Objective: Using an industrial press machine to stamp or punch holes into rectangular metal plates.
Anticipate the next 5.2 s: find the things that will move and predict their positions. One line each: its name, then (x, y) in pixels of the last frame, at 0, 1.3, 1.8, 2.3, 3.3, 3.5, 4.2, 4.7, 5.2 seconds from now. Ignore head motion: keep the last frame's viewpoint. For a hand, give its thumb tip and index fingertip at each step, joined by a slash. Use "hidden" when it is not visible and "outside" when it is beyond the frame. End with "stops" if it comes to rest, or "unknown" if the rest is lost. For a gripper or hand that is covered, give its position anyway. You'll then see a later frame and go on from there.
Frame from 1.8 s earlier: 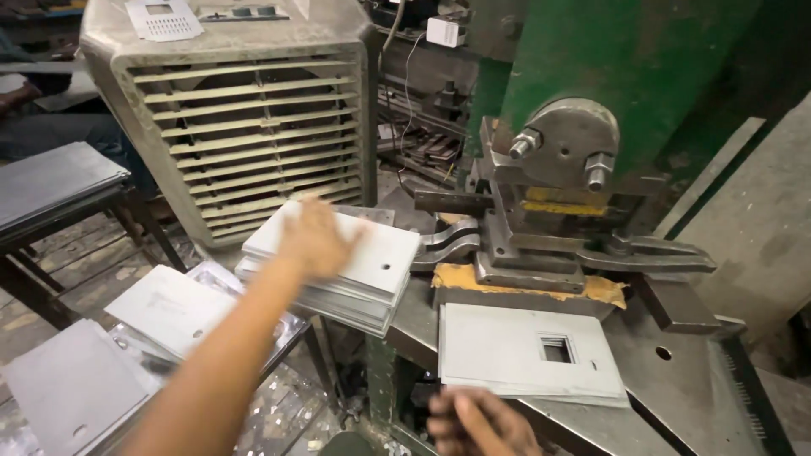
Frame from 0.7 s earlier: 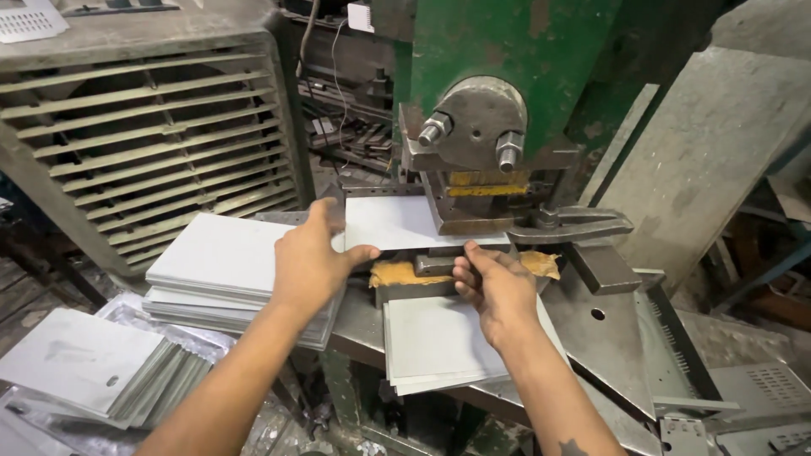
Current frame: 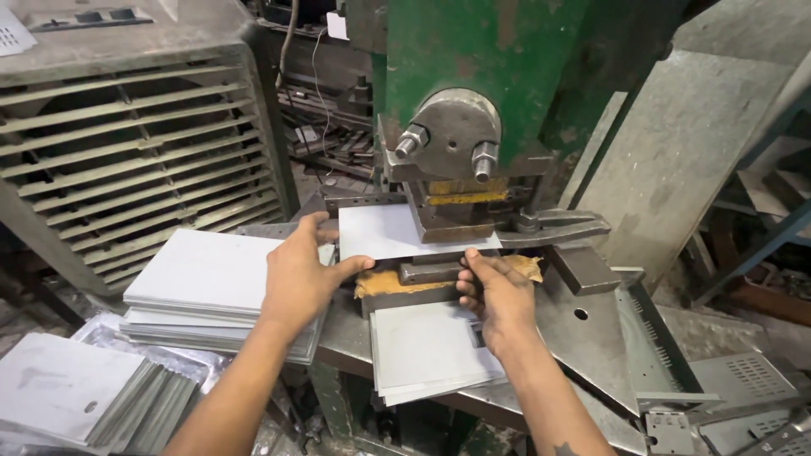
grey rectangular metal plate: (417, 231) (420, 227) (468, 318) (465, 335) (459, 342) stops
grey rectangular metal plate: (222, 274) (222, 274) (222, 274) (222, 274) (406, 244) (407, 235) (419, 231) stops
left hand: (373, 262)/(322, 215) (364, 244)/(317, 207) (334, 221)/(329, 225) (236, 184)/(227, 186) (375, 281)/(313, 225) (365, 275)/(321, 218) (374, 261)/(315, 208) stops
right hand: (471, 253)/(467, 261) (473, 254)/(465, 261) (499, 334)/(492, 341) (476, 352)/(467, 377) (452, 262)/(444, 264) (448, 255)/(445, 260) (461, 252)/(459, 261) stops

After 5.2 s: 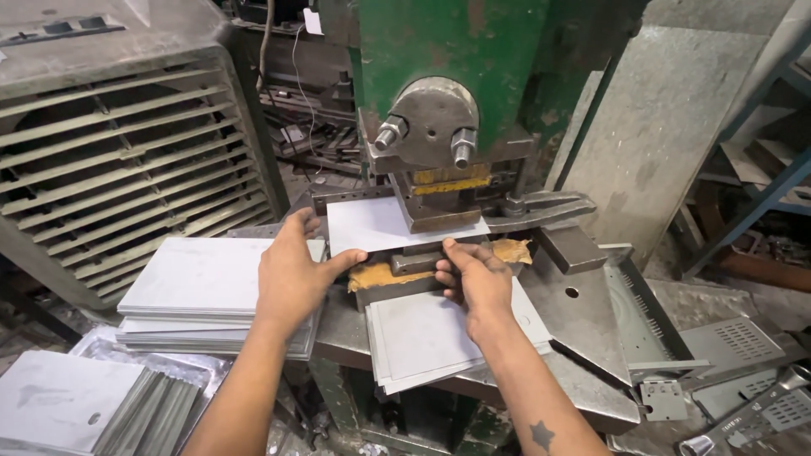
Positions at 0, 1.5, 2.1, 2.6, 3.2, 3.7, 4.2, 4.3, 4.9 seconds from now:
grey rectangular metal plate: (404, 224) (406, 224) (405, 225) (413, 238) (454, 325) (457, 334) stops
grey rectangular metal plate: (218, 275) (218, 275) (218, 275) (218, 275) (218, 275) (338, 302) (399, 238) (395, 233) (402, 228)
left hand: (365, 256)/(305, 212) (364, 257)/(303, 211) (363, 256)/(301, 209) (326, 217)/(304, 212) (288, 210)/(292, 212) (334, 227)/(338, 224) (367, 259)/(309, 220) (374, 274)/(305, 219) (358, 255)/(305, 212)
right hand: (449, 243)/(450, 252) (448, 244)/(449, 253) (448, 246)/(449, 255) (449, 238)/(443, 246) (484, 339)/(479, 356) (396, 322)/(391, 322) (458, 257)/(451, 260) (453, 259)/(446, 261) (447, 241)/(450, 254)

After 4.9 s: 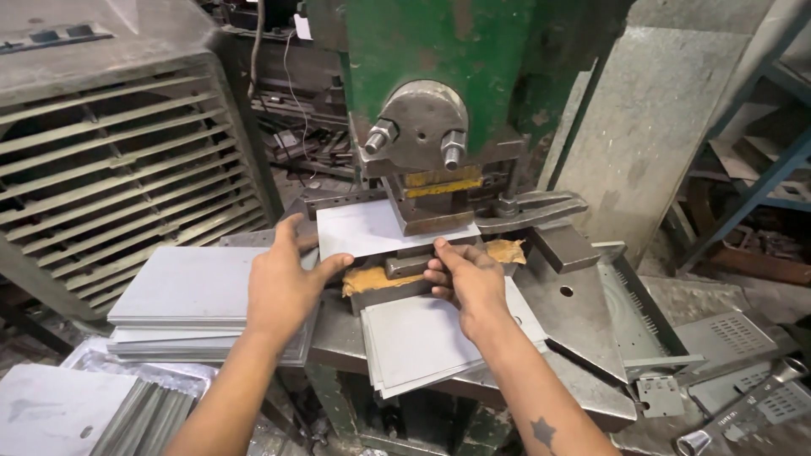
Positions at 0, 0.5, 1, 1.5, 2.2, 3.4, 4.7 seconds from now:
grey rectangular metal plate: (395, 229) (399, 230) (401, 231) (402, 227) (454, 328) (450, 333) (450, 333)
grey rectangular metal plate: (209, 285) (209, 285) (209, 285) (209, 285) (209, 285) (335, 309) (398, 229)
left hand: (352, 258)/(298, 216) (354, 259)/(295, 221) (355, 259)/(295, 221) (356, 254)/(295, 218) (318, 229)/(284, 217) (292, 241)/(277, 231) (357, 258)/(288, 216)
right hand: (441, 241)/(443, 255) (444, 244)/(446, 258) (445, 244)/(447, 258) (446, 243)/(448, 257) (509, 343)/(504, 347) (402, 311)/(397, 315) (445, 242)/(444, 249)

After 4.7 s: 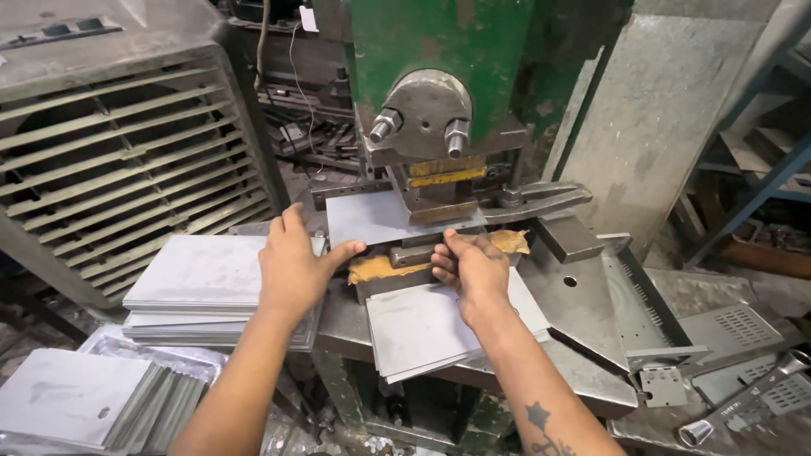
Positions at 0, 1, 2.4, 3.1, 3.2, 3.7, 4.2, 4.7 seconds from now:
grey rectangular metal plate: (403, 218) (404, 216) (464, 304) (452, 320) stops
grey rectangular metal plate: (222, 271) (222, 271) (222, 271) (267, 273) (302, 290) (397, 243) (398, 227) (400, 216)
left hand: (362, 247)/(294, 205) (364, 245)/(296, 206) (328, 217)/(301, 207) (317, 247)/(266, 215) (346, 255)/(291, 222) (363, 273)/(292, 234) (361, 269)/(294, 203) (356, 251)/(291, 197)
right hand: (450, 231)/(449, 239) (452, 230)/(451, 240) (505, 308)/(499, 314) (393, 333)/(382, 334) (370, 328)/(361, 319) (451, 243)/(447, 249) (442, 239)/(439, 243) (442, 229)/(448, 245)

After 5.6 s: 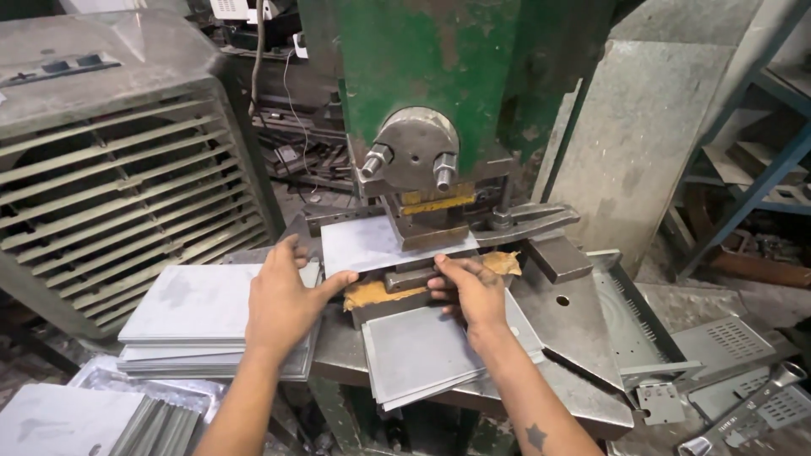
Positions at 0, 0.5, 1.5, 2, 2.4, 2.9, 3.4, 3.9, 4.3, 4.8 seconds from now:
grey rectangular metal plate: (397, 243) (396, 241) (398, 244) (438, 292) (452, 337) (451, 346) stops
grey rectangular metal plate: (217, 303) (217, 303) (217, 303) (217, 303) (217, 303) (256, 299) (374, 300) (391, 248) (393, 243) (398, 243)
left hand: (354, 276)/(291, 237) (354, 274)/(290, 237) (348, 262)/(311, 229) (328, 246)/(296, 231) (239, 233)/(247, 225) (271, 249)/(237, 235) (315, 269)/(284, 243) (350, 282)/(301, 242) (349, 272)/(301, 241) (354, 273)/(288, 241)
right hand: (441, 257)/(441, 266) (443, 256)/(442, 268) (441, 250)/(435, 261) (476, 313)/(472, 318) (484, 356)/(481, 379) (402, 373)/(388, 376) (426, 315)/(418, 323) (441, 252)/(438, 261) (442, 253)/(440, 263) (447, 255)/(445, 265)

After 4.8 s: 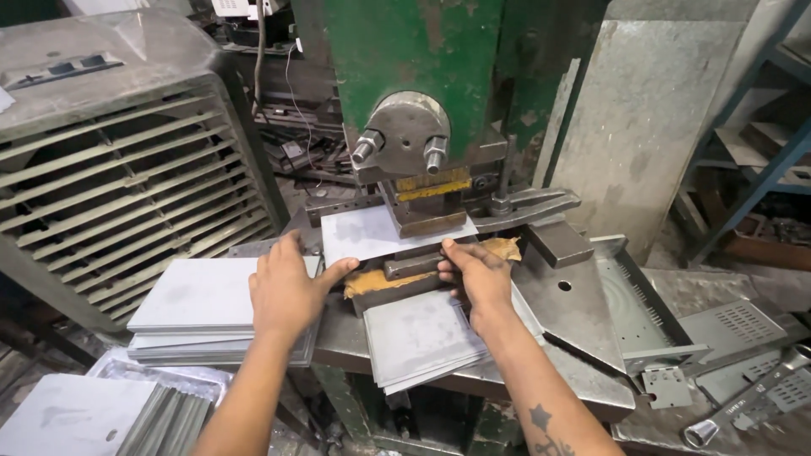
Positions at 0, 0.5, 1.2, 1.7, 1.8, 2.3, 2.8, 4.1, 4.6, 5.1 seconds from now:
grey rectangular metal plate: (397, 232) (399, 232) (398, 232) (404, 236) (413, 252) (446, 322) (449, 331) stops
grey rectangular metal plate: (222, 294) (222, 294) (222, 294) (222, 294) (222, 294) (222, 294) (277, 302) (379, 235) (386, 231) (386, 230)
left hand: (356, 264)/(291, 234) (358, 264)/(293, 235) (358, 268)/(316, 229) (359, 266)/(304, 230) (354, 259)/(297, 230) (274, 228)/(278, 228) (318, 270)/(265, 244) (354, 268)/(300, 227) (356, 265)/(289, 228) (357, 265)/(294, 232)
right hand: (448, 243)/(447, 254) (451, 244)/(447, 255) (454, 244)/(452, 254) (438, 243)/(435, 246) (449, 257)/(446, 258) (474, 341)/(473, 363) (381, 352)/(374, 360) (441, 246)/(444, 259) stops

